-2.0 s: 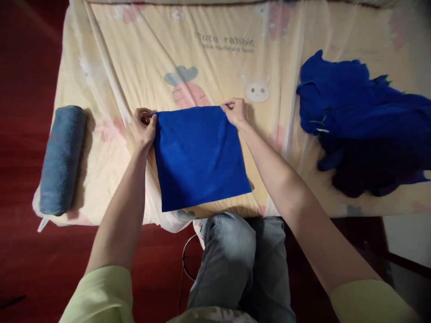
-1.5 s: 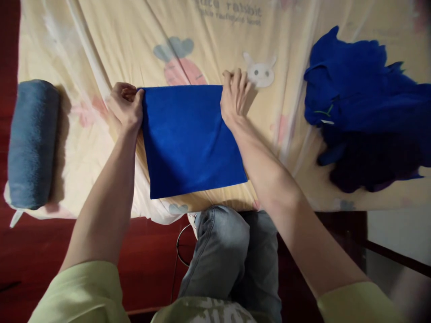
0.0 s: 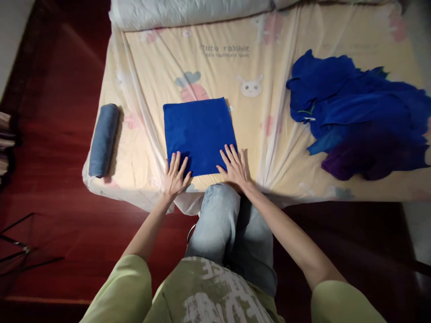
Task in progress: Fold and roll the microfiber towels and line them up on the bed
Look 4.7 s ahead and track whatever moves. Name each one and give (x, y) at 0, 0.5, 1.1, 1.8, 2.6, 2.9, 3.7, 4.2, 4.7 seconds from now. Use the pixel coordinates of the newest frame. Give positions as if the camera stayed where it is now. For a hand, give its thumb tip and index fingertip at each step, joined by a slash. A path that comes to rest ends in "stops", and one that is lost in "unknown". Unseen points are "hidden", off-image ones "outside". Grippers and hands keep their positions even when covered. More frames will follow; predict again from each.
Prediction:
left hand: (190, 174)/(190, 157) (188, 180)/(197, 169) (171, 174)/(177, 166) (170, 172)/(173, 165) (165, 171)/(168, 166) (165, 169)/(166, 165) (165, 171)/(166, 166) (168, 171)/(169, 166) (181, 178)/(180, 165)
right hand: (218, 166)/(218, 151) (224, 172)/(214, 163) (236, 171)/(225, 163) (237, 170)/(229, 161) (236, 162)/(236, 166) (236, 162)/(238, 167) (237, 162)/(237, 163) (237, 162)/(237, 159) (225, 172)/(222, 161)

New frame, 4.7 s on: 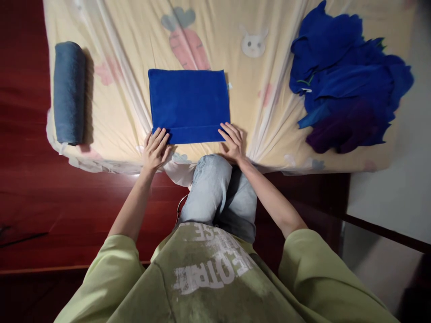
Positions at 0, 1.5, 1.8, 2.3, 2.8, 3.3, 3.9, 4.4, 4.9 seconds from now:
blue microfiber towel: (189, 107) (191, 114) (191, 115) (191, 115) (191, 115) (191, 114) (191, 114) (192, 120) (192, 126)
left hand: (172, 148)/(171, 134) (154, 138)/(150, 130) (155, 137)/(148, 129) (154, 136)/(152, 131) (168, 146)/(165, 134) (170, 145)/(167, 128) (164, 142)/(165, 130) (157, 142)/(156, 132) (155, 140)/(153, 132)
right hand: (219, 142)/(216, 131) (230, 132)/(229, 126) (230, 131)/(231, 124) (232, 131)/(234, 122) (223, 138)/(223, 126) (221, 140)/(218, 125) (227, 137)/(221, 126) (227, 136)/(226, 129) (227, 134)/(227, 128)

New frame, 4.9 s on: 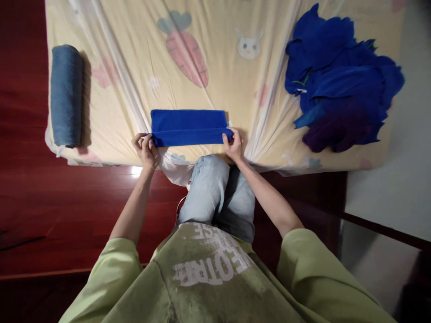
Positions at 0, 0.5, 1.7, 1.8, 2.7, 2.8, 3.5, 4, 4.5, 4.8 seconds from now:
blue microfiber towel: (189, 127) (189, 127) (191, 129) (191, 132) (195, 141) (195, 141) (192, 142) (182, 141) (116, 138) (64, 112)
left hand: (152, 142)/(151, 134) (152, 141)/(150, 131) (160, 144)/(157, 129) (154, 146)/(157, 133) (151, 133)/(150, 132) (152, 133)/(151, 133) (159, 140)/(161, 137) (159, 141)/(166, 135) (123, 168)/(128, 158) (100, 155)/(99, 145)
right hand: (224, 135)/(225, 128) (224, 134)/(227, 126) (216, 142)/(214, 128) (220, 142)/(214, 131) (227, 138)/(227, 140) (227, 137)/(227, 139) (224, 134)/(229, 135) (217, 137)/(224, 138) (153, 95)/(169, 82) (75, 52)/(88, 37)

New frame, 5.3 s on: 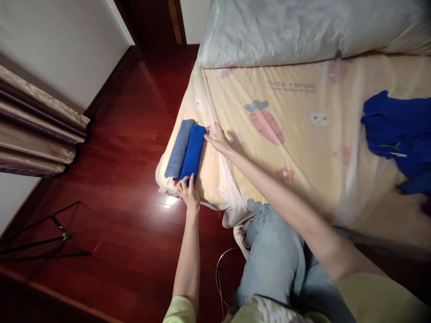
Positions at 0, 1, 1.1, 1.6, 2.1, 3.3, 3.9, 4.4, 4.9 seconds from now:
blue microfiber towel: (193, 154) (186, 143) stops
left hand: (189, 182)/(192, 174) (314, 234)/(303, 210) (317, 229)/(302, 208) (312, 221)/(298, 205) (306, 218)/(297, 205) (306, 217)/(295, 205) (334, 245)/(331, 231) outside (310, 246)/(329, 226)
right hand: (204, 134)/(212, 121) (333, 262)/(331, 245) (386, 261)/(383, 244) outside outside outside unknown

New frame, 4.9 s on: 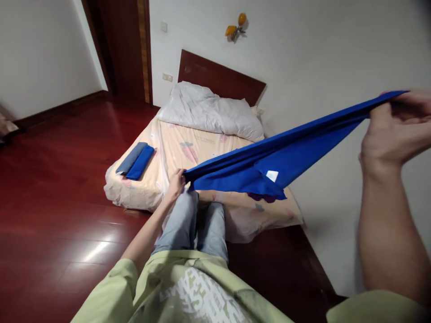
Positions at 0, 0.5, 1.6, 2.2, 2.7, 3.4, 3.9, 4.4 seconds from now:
long blue microfiber towel: (283, 158) (220, 157) (208, 166) (200, 189) (204, 150) (195, 170) (196, 174) (197, 174)
left hand: (183, 178)/(189, 172) (141, 127)/(140, 124) (124, 123)/(126, 121) (124, 146)/(118, 148) (146, 121)/(147, 120) (149, 173)/(148, 173) (148, 181)/(150, 181) (161, 175)/(160, 172)
right hand: (366, 100)/(380, 93) (316, 153)/(320, 150) (284, 176)/(285, 173) (272, 177)/(272, 174) (258, 151)/(258, 148) (236, 191)/(235, 190) (239, 195)/(237, 194) (236, 193)/(234, 187)

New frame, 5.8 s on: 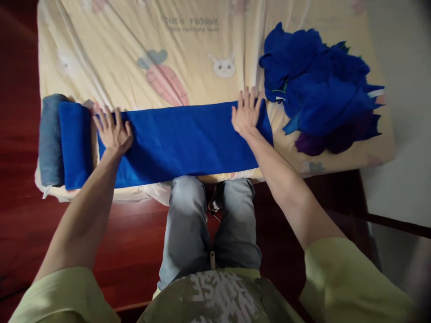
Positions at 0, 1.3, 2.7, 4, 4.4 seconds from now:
left hand: (135, 123)/(123, 108) (182, 161)/(182, 145) (157, 201)/(147, 180) (197, 186)/(199, 181) (195, 179)/(198, 168)
right hand: (232, 107)/(240, 92) (189, 156)/(191, 138) (251, 174)/(260, 161) (231, 213)/(233, 197) (231, 212)/(233, 196)

